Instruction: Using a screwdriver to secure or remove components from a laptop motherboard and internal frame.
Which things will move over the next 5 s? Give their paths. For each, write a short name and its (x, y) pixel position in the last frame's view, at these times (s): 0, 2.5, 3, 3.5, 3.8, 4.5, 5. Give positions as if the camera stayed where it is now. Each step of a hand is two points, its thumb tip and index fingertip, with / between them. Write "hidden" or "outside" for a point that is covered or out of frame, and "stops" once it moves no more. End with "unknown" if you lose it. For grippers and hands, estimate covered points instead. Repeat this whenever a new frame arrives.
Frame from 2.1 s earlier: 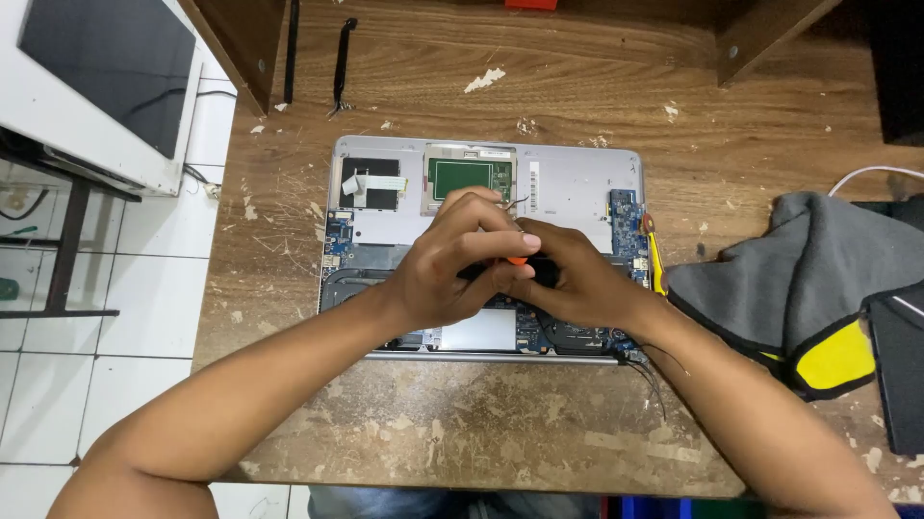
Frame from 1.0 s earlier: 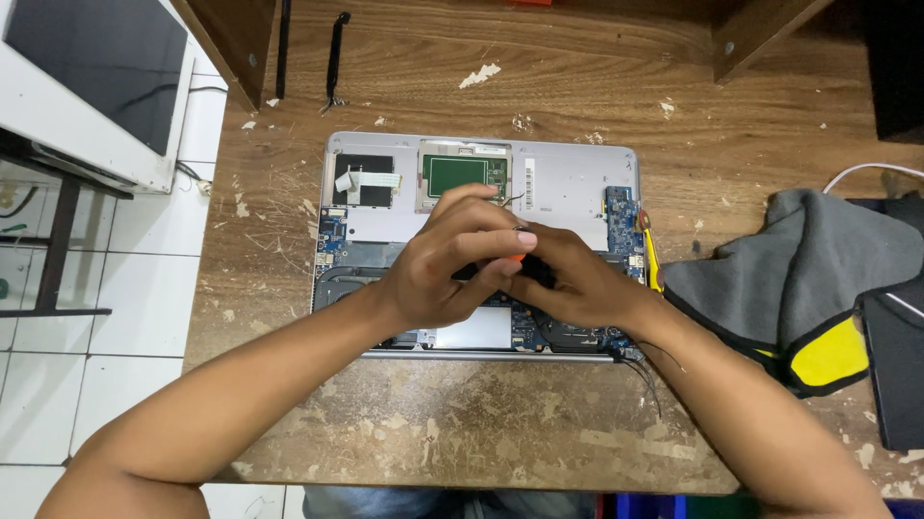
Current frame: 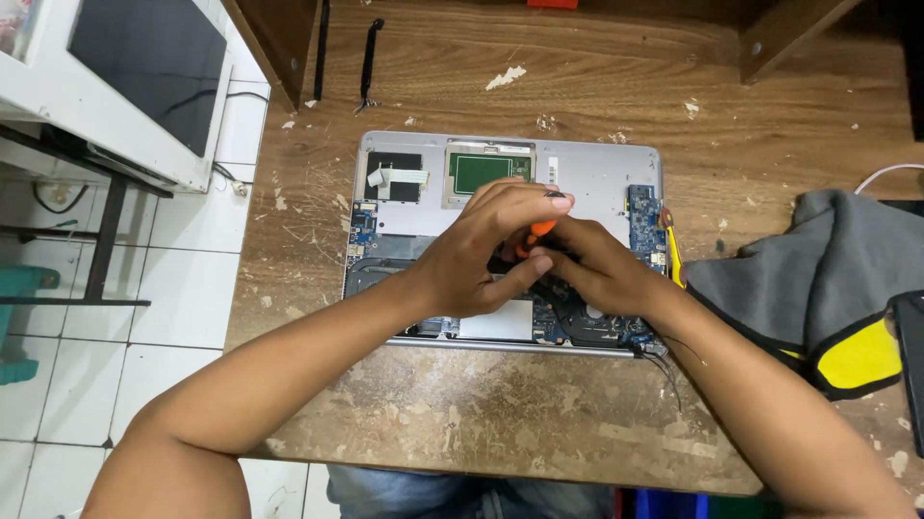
orange and black screwdriver: (534, 235) (528, 223) (530, 216) (532, 224) (524, 236) (533, 238) (533, 240)
left hand: (552, 264)/(565, 203) (543, 237)/(547, 198) (536, 235)/(548, 191) (522, 232)/(543, 210) (541, 251)/(545, 211) (535, 265)/(558, 216) (534, 274)/(559, 219)

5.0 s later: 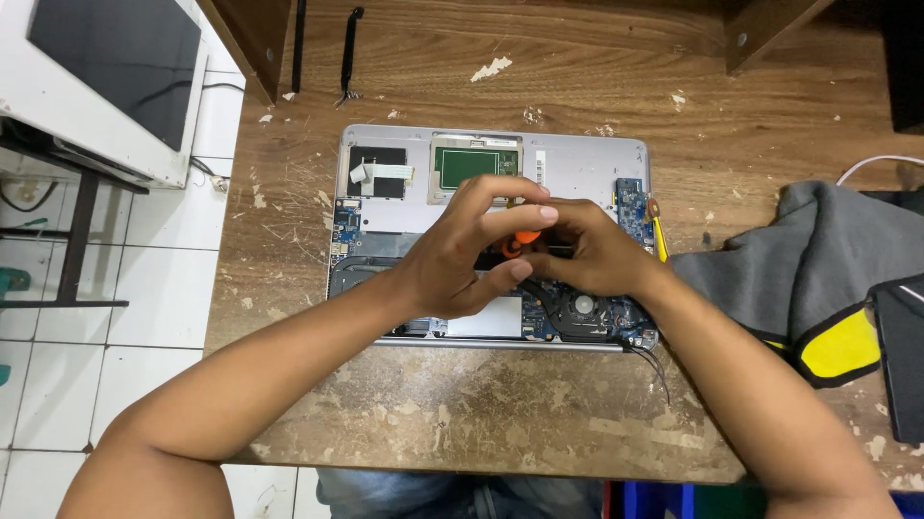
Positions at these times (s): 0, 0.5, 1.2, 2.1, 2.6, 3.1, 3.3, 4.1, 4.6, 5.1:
right hand: (519, 260)/(506, 238) (519, 255)/(505, 238) (513, 263)/(504, 228) (516, 252)/(504, 235) (515, 254)/(499, 234) (521, 251)/(502, 232) (516, 261)/(505, 231) (516, 252)/(500, 242) (518, 260)/(510, 226) (529, 239)/(549, 230)

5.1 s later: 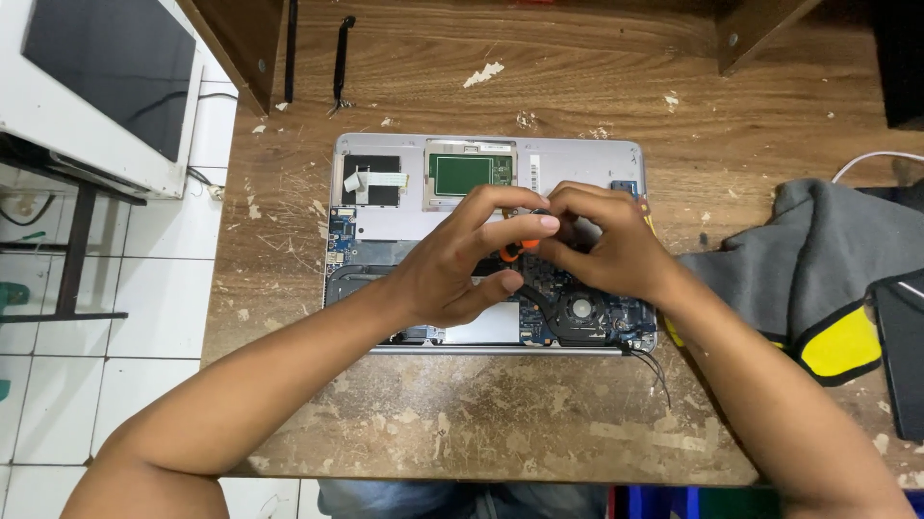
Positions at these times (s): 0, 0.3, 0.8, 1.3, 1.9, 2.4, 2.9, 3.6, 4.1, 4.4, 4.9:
left hand: (518, 285)/(554, 225) (517, 283)/(553, 224) (517, 284)/(554, 224) (517, 259)/(536, 230) (516, 252)/(540, 219) (512, 257)/(539, 220) (511, 259)/(532, 221) (522, 257)/(533, 232) (522, 260)/(537, 236) (532, 270)/(533, 237) (530, 265)/(534, 240)
right hand: (523, 243)/(544, 235) (506, 263)/(511, 248) (502, 260)/(515, 245) (506, 266)/(500, 246) (508, 270)/(500, 246) (507, 261)/(498, 255) (503, 264)/(493, 255) (505, 268)/(502, 257) (502, 271)/(500, 255) stops

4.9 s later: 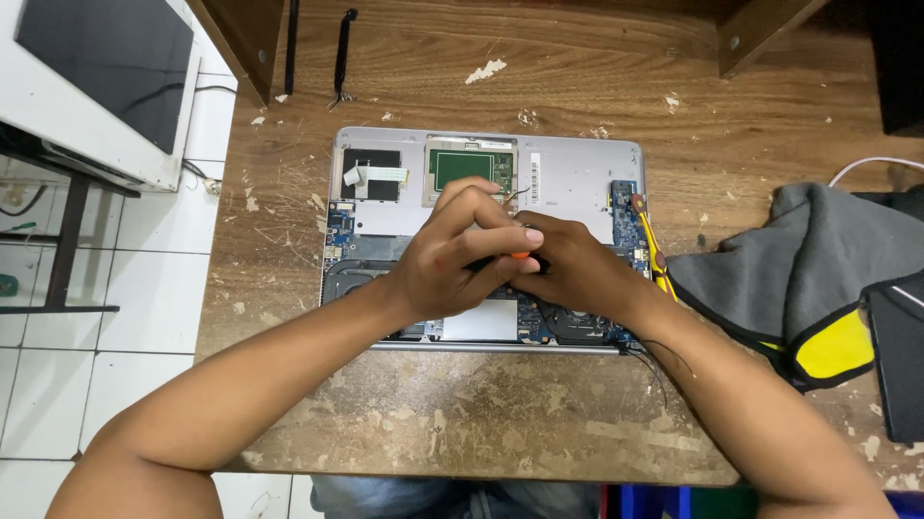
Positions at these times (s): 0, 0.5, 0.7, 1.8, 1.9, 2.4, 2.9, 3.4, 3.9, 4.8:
left hand: (532, 262)/(537, 236) (519, 259)/(537, 239) (532, 267)/(517, 242) (517, 255)/(521, 238) (523, 257)/(516, 238) (515, 249)/(526, 228) (504, 252)/(529, 229) (507, 250)/(532, 226) (518, 257)/(528, 229) (521, 250)/(521, 223)
right hand: (499, 268)/(498, 252) (505, 266)/(505, 253) (500, 266)/(507, 257) (504, 264)/(502, 255) (498, 265)/(497, 253) (506, 266)/(506, 255) (509, 265)/(506, 254) (508, 265)/(506, 257) (517, 264)/(497, 254) (526, 238)/(497, 230)

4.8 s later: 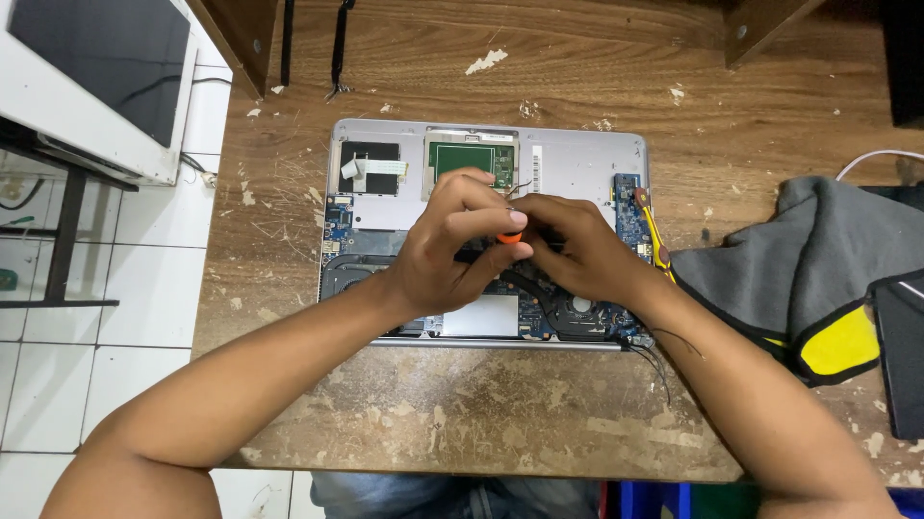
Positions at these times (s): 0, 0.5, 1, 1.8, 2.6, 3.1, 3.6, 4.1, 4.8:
left hand: (523, 245)/(522, 217) (515, 241)/(529, 214) (519, 237)/(540, 210) (530, 252)/(541, 222) (528, 256)/(531, 223) (530, 251)/(533, 227) (531, 253)/(530, 228) (528, 247)/(529, 222) (535, 259)/(509, 224)
right hand: (527, 233)/(498, 224) (525, 236)/(499, 216) (524, 237)/(499, 221) (516, 243)/(508, 242) (507, 243)/(508, 246) (532, 223)/(508, 210) (520, 233)/(500, 232) (523, 233)/(507, 234) (524, 235)/(509, 237)

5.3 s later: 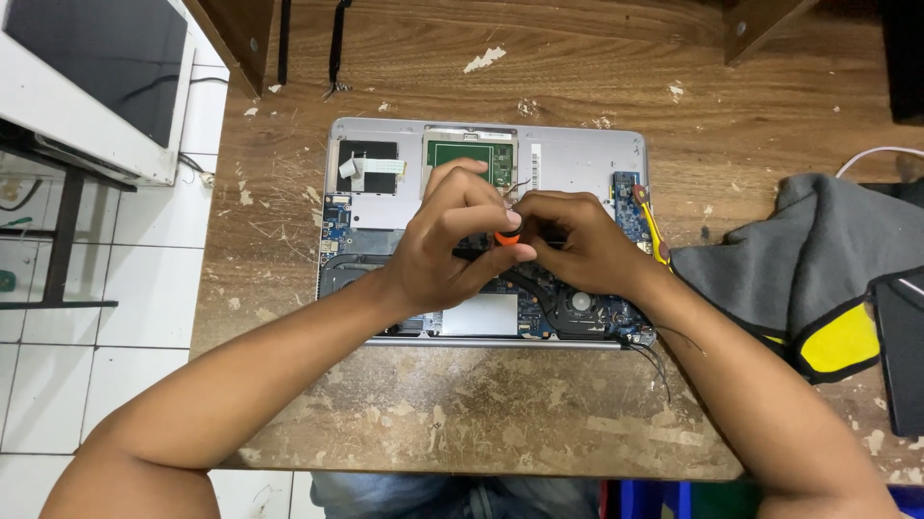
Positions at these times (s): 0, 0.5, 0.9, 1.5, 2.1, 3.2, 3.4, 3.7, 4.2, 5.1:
orange and black screwdriver: (507, 238) (510, 237) (506, 236) (509, 236) (511, 234) (508, 234) (500, 232) (494, 225) (484, 214) (483, 209)
left hand: (529, 251)/(517, 220) (523, 247)/(523, 225) (510, 251)/(516, 223) (526, 257)/(523, 220) (531, 259)/(529, 214) (526, 243)/(524, 214) (520, 243)/(507, 219) (513, 237)/(493, 215) (492, 221)/(467, 197) (499, 219)/(477, 193)
right hand: (523, 233)/(507, 235) (529, 232)/(509, 238) (527, 230)/(509, 236) (524, 232)/(512, 240) (521, 234)/(510, 237) (520, 236)/(512, 242) (520, 234)/(507, 239) (521, 235)/(504, 239) (513, 250)/(500, 242) (526, 215)/(516, 213)

